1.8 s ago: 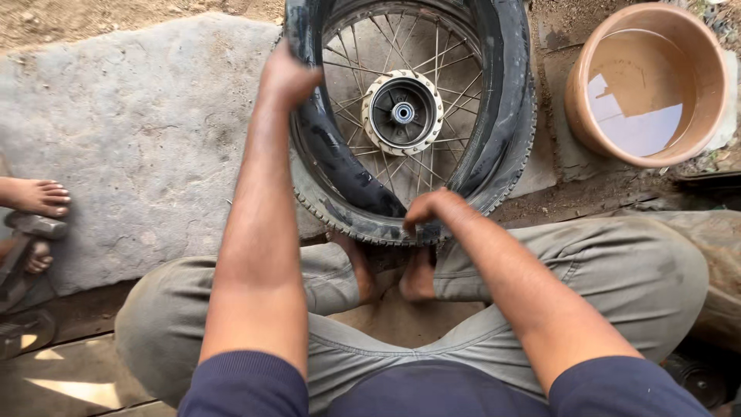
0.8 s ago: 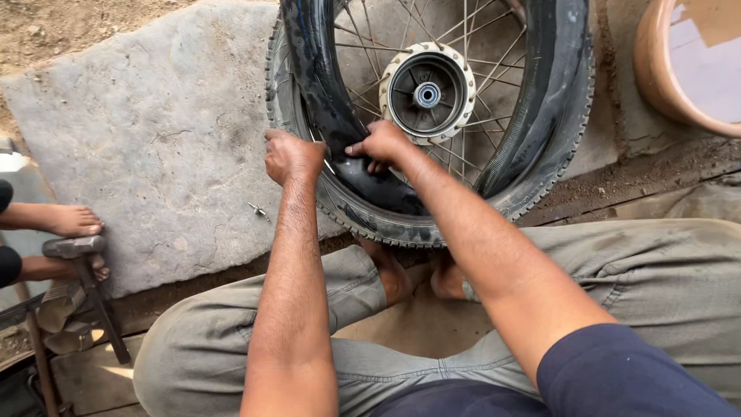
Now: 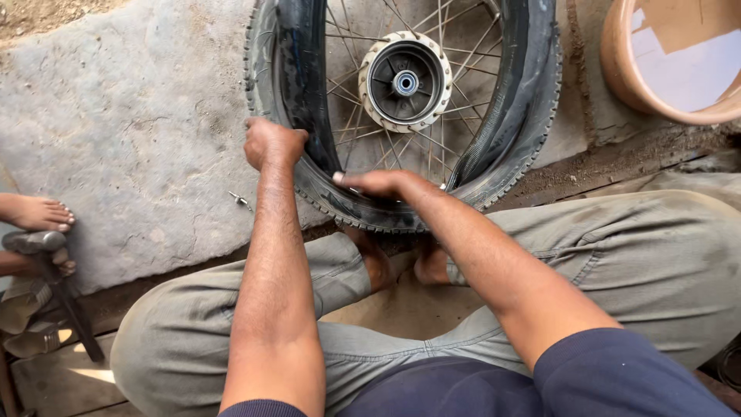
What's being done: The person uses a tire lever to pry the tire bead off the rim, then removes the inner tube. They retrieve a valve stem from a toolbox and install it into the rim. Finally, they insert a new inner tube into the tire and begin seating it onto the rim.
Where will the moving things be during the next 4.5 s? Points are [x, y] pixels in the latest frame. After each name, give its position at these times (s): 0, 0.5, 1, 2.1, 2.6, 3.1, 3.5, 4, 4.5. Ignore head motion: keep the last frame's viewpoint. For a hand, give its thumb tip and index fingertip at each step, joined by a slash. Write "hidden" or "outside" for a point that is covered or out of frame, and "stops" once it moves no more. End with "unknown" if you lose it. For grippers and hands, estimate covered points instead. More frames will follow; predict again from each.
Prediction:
spoked motorcycle wheel with tire: [405, 83] [408, 82] [410, 74] [409, 100] [406, 83] [411, 86] [408, 79] [402, 92] [409, 86]
black rubber inner tube: [307, 93] [310, 76] [318, 77] outside [425, 181] [445, 143] [439, 143] [511, 113] [533, 113]
left hand: [307, 137]/[252, 130] [309, 138]/[261, 131] [308, 128]/[258, 122] [292, 154]/[234, 158] [314, 149]/[258, 159] [318, 146]/[260, 137] [412, 216]/[410, 196] [418, 249]/[404, 206] [407, 240]/[403, 214]
right hand: [339, 173]/[352, 185] [312, 137]/[321, 149] [329, 142]/[334, 154] [360, 226]/[357, 190] [458, 195]/[462, 154] [471, 122]/[469, 114] [466, 118]/[469, 113] [452, 138]/[453, 130] [438, 184]/[450, 156]

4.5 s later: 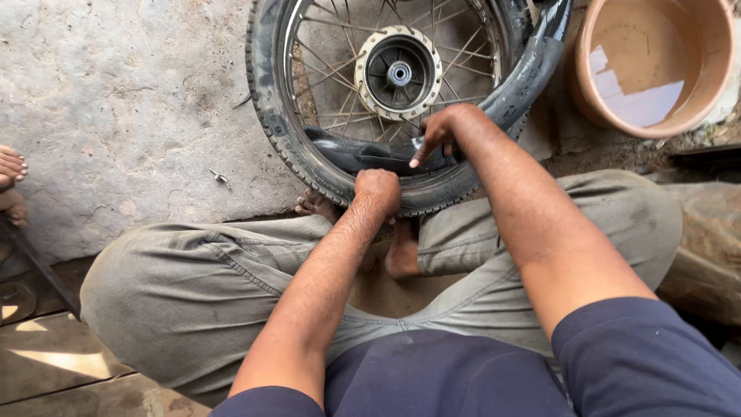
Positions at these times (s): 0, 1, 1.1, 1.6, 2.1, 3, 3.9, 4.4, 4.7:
spoked motorcycle wheel with tire: [398, 74] [402, 68] [400, 69] [402, 69] [406, 67] [398, 74] [386, 64] [381, 77] [376, 64]
black rubber inner tube: [504, 104] [508, 107] [508, 107] [508, 107] [522, 98] [524, 17] [285, 54] [318, 156] [321, 159]
left hand: [389, 217]/[386, 195] [392, 190]/[388, 179] [391, 194]/[386, 182] [394, 191]/[389, 179] [391, 215]/[388, 174] [389, 214]/[382, 181] [265, 96]/[235, 121] [265, 140]/[257, 145] [267, 158]/[268, 160]
right hand: [420, 165]/[430, 145] [375, 129]/[389, 143] [348, 108]/[355, 133] [312, 134]/[314, 142] [408, 154]/[418, 143] [493, 93]/[503, 75] [426, 135]/[427, 114] [426, 176]/[428, 159] [430, 155]/[434, 140]

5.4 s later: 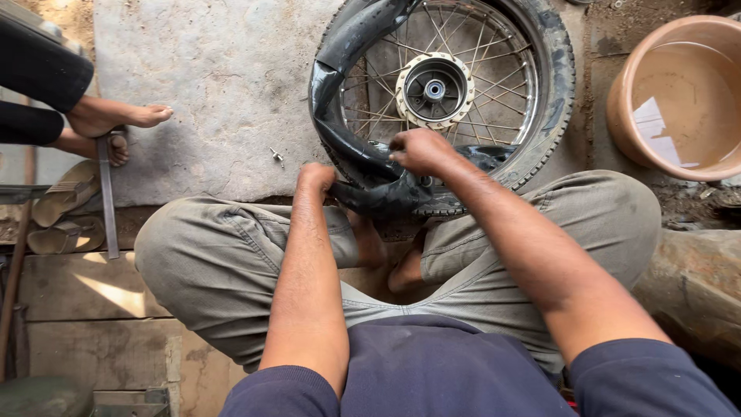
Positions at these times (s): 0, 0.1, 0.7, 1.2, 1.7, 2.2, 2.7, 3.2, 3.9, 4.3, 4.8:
black rubber inner tube: [353, 156] [353, 153] [345, 138] [341, 122] [345, 110] [370, 50] [376, 59] [394, 84] [358, 91] [336, 107] [343, 112]
left hand: [337, 174]/[337, 177] [327, 172]/[323, 176] [290, 98]/[288, 88] [312, 68]/[295, 68] [337, 71]/[322, 88] [342, 3]/[321, 1] [385, 71]/[369, 55] [420, 64]/[349, 31] [395, 187]/[399, 176] [418, 223]/[423, 186] [427, 225]/[423, 194]
right hand: [391, 159]/[392, 148] [378, 159]/[382, 142] [371, 141]/[368, 136] [370, 142]/[373, 129] [374, 144]/[382, 136] [361, 71]/[367, 54] [390, 77]/[388, 77] [409, 146]/[412, 134] [425, 160]/[435, 140] [443, 162]/[447, 138] [418, 166]/[422, 136]

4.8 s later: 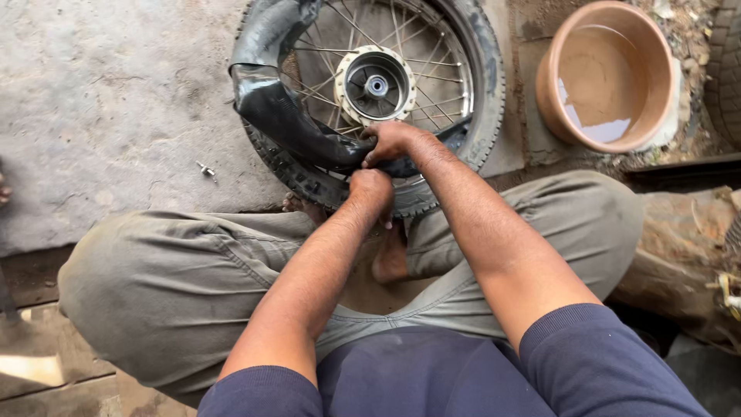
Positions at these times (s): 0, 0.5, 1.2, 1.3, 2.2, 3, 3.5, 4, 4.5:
spoked motorcycle wheel with tire: [376, 87] [375, 84] [373, 87] [371, 82] [380, 90] [376, 91] [380, 82] [379, 74] [385, 73]
black rubber inner tube: [278, 114] [283, 115] [288, 114] [299, 104] [296, 102] [291, 100] [302, 88] [318, 88] [318, 88]
left hand: [385, 227]/[376, 195] [383, 210]/[376, 189] [382, 214]/[381, 191] [382, 207]/[381, 192] [365, 201]/[362, 184] [358, 195]/[355, 187] [356, 184]/[354, 179] [357, 178]/[356, 176] [357, 176]/[354, 171]
right hand: [368, 167]/[366, 135] [362, 162]/[375, 151] [372, 163]/[391, 158] [376, 162]/[396, 158] [392, 167]/[394, 152] [374, 175]/[383, 156] [366, 178]/[371, 173] [399, 138]/[410, 149] [398, 157]/[419, 164]

